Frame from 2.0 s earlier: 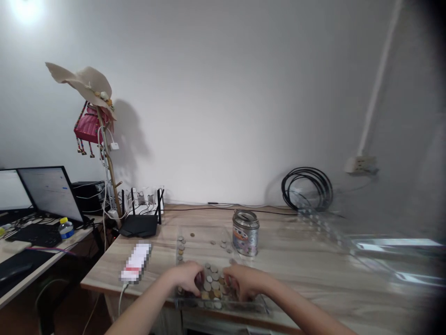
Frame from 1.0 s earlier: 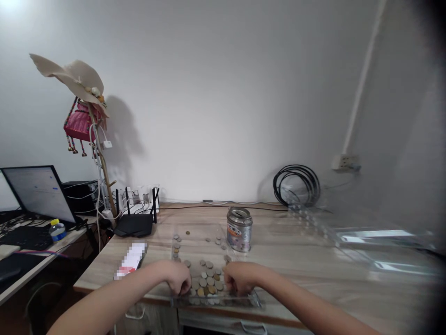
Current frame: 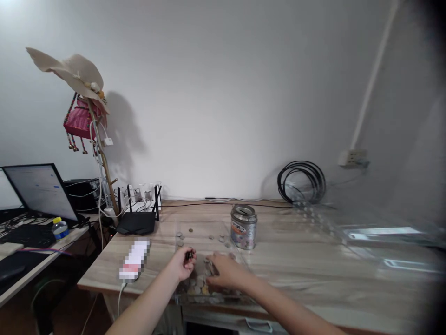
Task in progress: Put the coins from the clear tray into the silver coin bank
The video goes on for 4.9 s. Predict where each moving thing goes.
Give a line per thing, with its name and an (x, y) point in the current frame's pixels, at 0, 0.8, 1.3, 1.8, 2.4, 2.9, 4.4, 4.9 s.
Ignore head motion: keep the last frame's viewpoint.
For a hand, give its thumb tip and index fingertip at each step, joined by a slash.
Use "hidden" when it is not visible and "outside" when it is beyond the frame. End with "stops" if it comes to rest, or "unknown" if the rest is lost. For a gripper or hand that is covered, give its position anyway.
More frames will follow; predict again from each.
handful of coins: (189, 256) (188, 250) (188, 249) (189, 249) (201, 233) (199, 231) (197, 233) (198, 235)
left hand: (192, 249)/(193, 251) (188, 242)/(193, 245) (188, 242)/(192, 244) (189, 243)/(192, 244) (206, 225)/(208, 230) (203, 229)/(204, 227) (201, 227)/(204, 228) (203, 229)/(207, 231)
right hand: (208, 276)/(208, 261) (211, 296)/(201, 282) (221, 298)/(213, 296) (239, 295)/(231, 295) (200, 227)/(201, 233) (242, 207)/(241, 209) unknown

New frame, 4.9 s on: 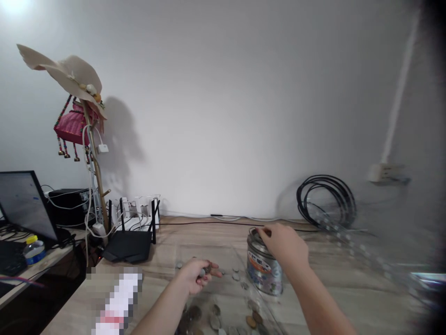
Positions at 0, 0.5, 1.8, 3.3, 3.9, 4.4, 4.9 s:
left hand: (209, 263)/(215, 266) (208, 254)/(215, 263) (208, 253)/(211, 261) (209, 257)/(212, 260) (208, 268)/(212, 261) (206, 257)/(211, 256) (203, 253)/(213, 259)
right hand: (258, 228)/(261, 233) (217, 250)/(214, 254) (210, 256)/(210, 262) (210, 262)/(209, 262) (267, 235)/(265, 235) (214, 255)/(211, 253) (259, 229)/(257, 228)

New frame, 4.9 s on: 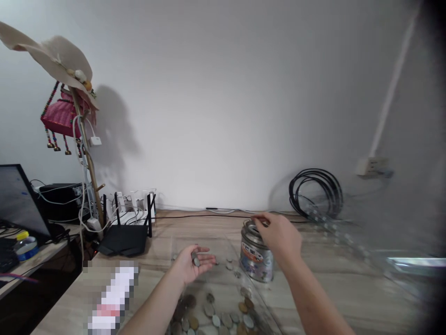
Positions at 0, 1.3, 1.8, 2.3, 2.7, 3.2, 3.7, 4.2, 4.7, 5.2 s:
handful of coins: hidden hidden hidden hidden hidden hidden outside outside outside (227, 309)
left hand: (199, 245)/(209, 250) (202, 250)/(209, 251) (191, 236)/(205, 244) (195, 236)/(213, 244) (203, 245)/(212, 253) (223, 305)/(221, 291) unknown
right hand: (253, 221)/(251, 220) (239, 221)/(237, 220) (247, 221)/(243, 219) (213, 244)/(210, 247) (261, 225)/(257, 225) (245, 332)/(240, 321) outside outside outside (241, 301)/(237, 301)

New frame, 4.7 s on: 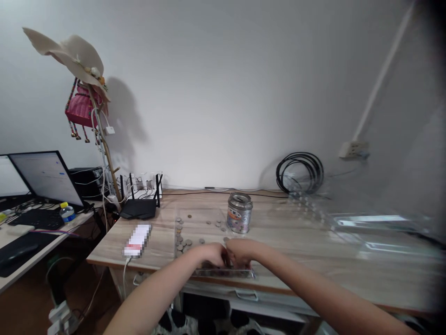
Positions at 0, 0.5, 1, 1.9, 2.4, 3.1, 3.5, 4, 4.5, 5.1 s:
handful of coins: (225, 257) (213, 241) (205, 226) (202, 215) stops
left hand: (223, 269)/(229, 269) (221, 238)/(220, 239) (209, 224)/(212, 223) (205, 208)/(206, 214) (208, 214)/(209, 213) (205, 206)/(205, 216) (207, 206)/(208, 216) (205, 211)/(211, 215) (207, 213)/(209, 213) (204, 209)/(210, 213)
right hand: (243, 269)/(239, 271) (221, 234)/(219, 236) (228, 199)/(227, 200) (207, 209)/(204, 209) (245, 193)/(243, 194) (205, 209)/(203, 213) (209, 208)/(208, 212) (227, 194)/(226, 194) (239, 190)/(240, 190) (214, 204)/(213, 206)

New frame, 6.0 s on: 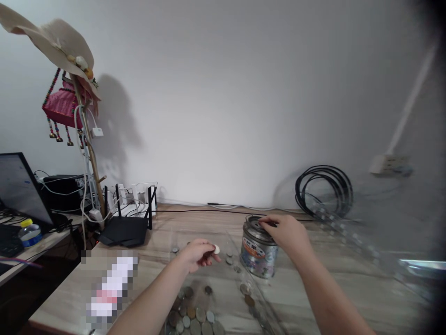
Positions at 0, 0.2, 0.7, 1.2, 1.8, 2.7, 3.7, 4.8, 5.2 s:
left hand: (217, 248)/(215, 251) (214, 247)/(214, 247) (210, 249)/(217, 245) (209, 247)/(210, 237) (198, 227)/(214, 237) (211, 249)/(213, 248) unknown
right hand: (262, 221)/(261, 221) (250, 218)/(248, 215) (226, 234)/(224, 237) (261, 220)/(261, 222) (214, 246)/(210, 249) (247, 221)/(239, 212) outside outside outside/(202, 325)

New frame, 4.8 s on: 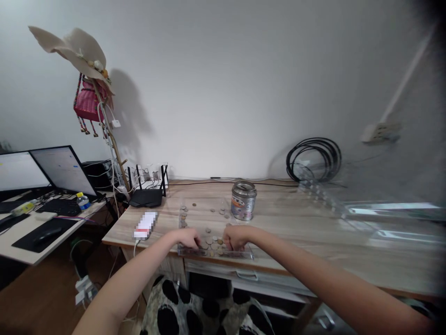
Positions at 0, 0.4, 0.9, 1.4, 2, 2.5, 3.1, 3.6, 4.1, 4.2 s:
handful of coins: hidden (195, 221) (183, 224) (179, 223) (174, 231) (173, 237) (171, 238) (186, 236) (191, 230) (190, 230)
left hand: (197, 251)/(200, 249) (197, 216)/(197, 218) (178, 217)/(183, 217) (175, 218)/(180, 216) (170, 226)/(174, 221) (170, 232)/(172, 226) (168, 233)/(169, 227) (182, 230)/(185, 225) (191, 223)/(192, 219) (190, 223)/(192, 220)
right hand: (237, 252)/(231, 254) (209, 251)/(201, 238) (205, 252)/(193, 241) (194, 234)/(194, 234) (183, 241)/(181, 237) (188, 249)/(184, 244) (189, 250)/(187, 249) (191, 220)/(189, 217) (210, 247)/(207, 243) (209, 247)/(206, 243)

